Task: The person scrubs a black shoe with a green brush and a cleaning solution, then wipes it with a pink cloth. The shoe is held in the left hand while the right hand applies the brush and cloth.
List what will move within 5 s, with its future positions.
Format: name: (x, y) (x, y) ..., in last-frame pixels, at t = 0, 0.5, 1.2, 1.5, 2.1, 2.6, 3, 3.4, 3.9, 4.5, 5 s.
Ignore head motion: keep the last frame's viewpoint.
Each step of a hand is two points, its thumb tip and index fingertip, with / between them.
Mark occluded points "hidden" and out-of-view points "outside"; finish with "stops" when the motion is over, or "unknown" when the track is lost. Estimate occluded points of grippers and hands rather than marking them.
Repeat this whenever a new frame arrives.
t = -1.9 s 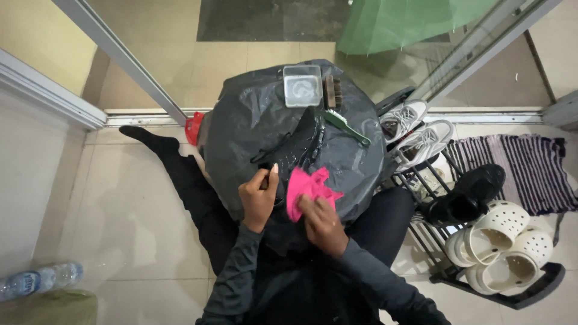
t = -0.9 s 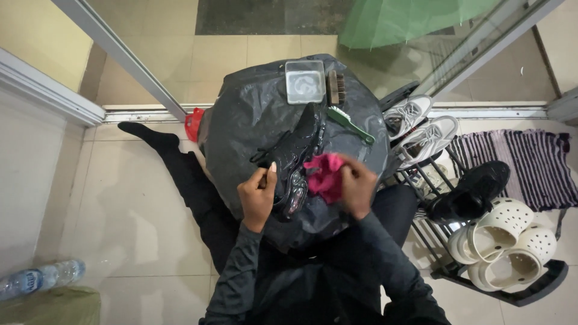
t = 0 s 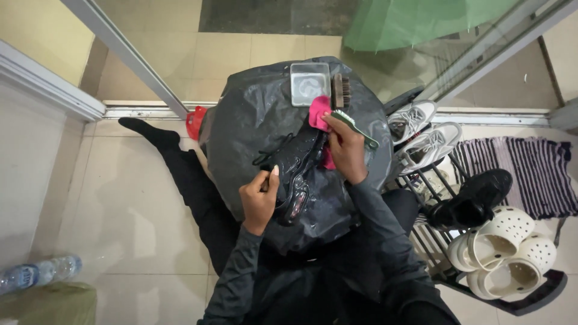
pink cloth: (322, 122) (333, 149) (333, 147) (327, 141) (324, 131) (326, 137) (328, 141) (330, 141) (329, 145) (330, 148) (330, 158)
right hand: (332, 131)/(321, 117) (316, 108)/(308, 105) (318, 111)/(312, 105) (326, 126)/(319, 114) (332, 143)/(326, 132) (334, 143)/(328, 134) (334, 148)/(330, 139) (334, 151)/(329, 143) (327, 168)/(323, 158) (329, 169)/(326, 162) (336, 174)/(331, 162)

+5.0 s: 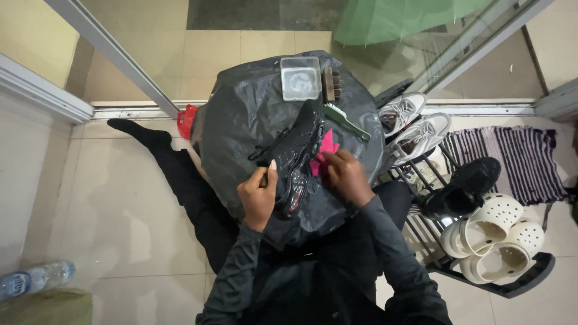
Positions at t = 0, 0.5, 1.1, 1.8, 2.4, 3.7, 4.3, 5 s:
black lace-up shoe: (294, 157) (291, 159) (284, 157) (283, 154) (280, 153) (281, 155) (282, 154) (289, 159)
pink cloth: (323, 152) (328, 158) (328, 158) (328, 158) (328, 158) (328, 158) (322, 162) (338, 154)
green brush with white bristles: (345, 122) (343, 120) (345, 120) (312, 72) (310, 69) (327, 111) (325, 137) (369, 107)
left hand: (269, 165)/(274, 177) (269, 169)/(273, 181) (269, 173)/(268, 183) (279, 175)/(271, 182) (276, 175)/(270, 180) (276, 180)/(267, 180) (279, 193)/(265, 183) (294, 189)/(289, 186)
right hand: (329, 167)/(324, 156) (360, 139)/(359, 124) (364, 135)/(361, 129) (320, 80)/(323, 72) (321, 82)/(319, 69) (326, 122)/(332, 115) (322, 157)/(327, 152) (357, 130)/(361, 127)

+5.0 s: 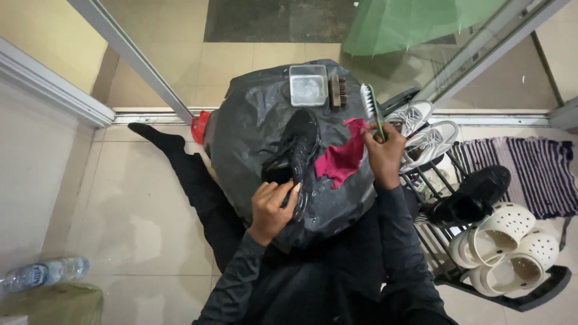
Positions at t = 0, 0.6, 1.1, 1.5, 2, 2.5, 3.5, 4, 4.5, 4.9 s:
black lace-up shoe: (294, 158) (295, 150) (300, 148) (301, 150) (303, 153) (301, 155) (300, 151) (299, 152) stops
pink cloth: (342, 156) (353, 140) (352, 141) (346, 145) stops
green brush with white bristles: (373, 110) (381, 89) (349, 100) (346, 134) (345, 183) (331, 207) (324, 203) (318, 206) (309, 216) (309, 209)
left hand: (299, 187)/(294, 184) (309, 179)/(306, 175) (320, 179)/(313, 172) (324, 187)/(313, 175) (313, 170)/(316, 155) (306, 199)/(304, 193) (304, 192)/(304, 194) (303, 190)/(304, 194) (302, 190)/(305, 193) (296, 184)/(294, 198)
right hand: (361, 133)/(365, 130) (372, 113)/(378, 109) (352, 117)/(361, 112) (347, 140)/(351, 140) (351, 189)/(352, 187) (338, 209)/(343, 209) (334, 200)/(336, 203) (332, 202)/(337, 208) (327, 211)/(331, 219) (323, 212)/(325, 217)

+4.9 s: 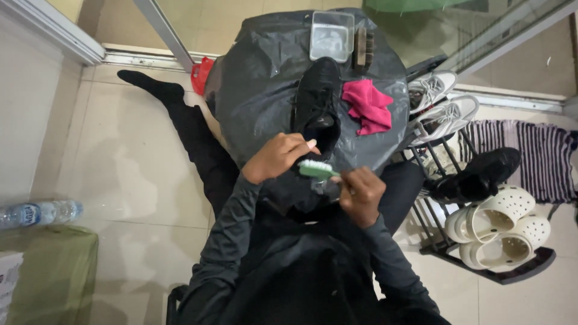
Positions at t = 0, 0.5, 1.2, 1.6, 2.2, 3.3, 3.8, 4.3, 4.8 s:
green brush with white bristles: (322, 171) (315, 178) (323, 168) (317, 171) (315, 171) (331, 169) (334, 168) (339, 161) (326, 175)
left hand: (315, 142)/(310, 157) (315, 142)/(316, 155) (318, 149)/(320, 154) (319, 147)/(319, 154) (319, 146)/(319, 155) (320, 146)/(319, 156) (320, 147)/(322, 155) (320, 147)/(322, 155) (318, 145)/(316, 160)
right hand: (338, 175)/(339, 181) (333, 179)/(336, 185) (334, 175)/(337, 181) (329, 180)/(334, 184) (329, 181)/(334, 185) (345, 162)/(353, 172) (346, 159)/(351, 165) (345, 157)/(348, 158) (343, 168)/(346, 173)

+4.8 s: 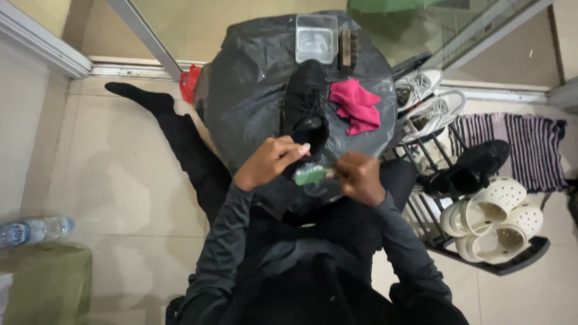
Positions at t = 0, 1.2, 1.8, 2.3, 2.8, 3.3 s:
green brush with white bristles: (317, 175) (304, 174) (296, 175) (295, 175) (302, 176) (300, 177)
left hand: (306, 146)/(306, 161) (304, 143)/(293, 166) (306, 146)/(305, 161) (308, 151)/(309, 158) (308, 151)/(308, 158) (309, 159)/(309, 156)
right hand: (334, 168)/(337, 173) (319, 180)/(321, 187) (309, 179)/(313, 188) (303, 179)/(307, 182) (308, 178)/(314, 183) (311, 177)/(319, 188)

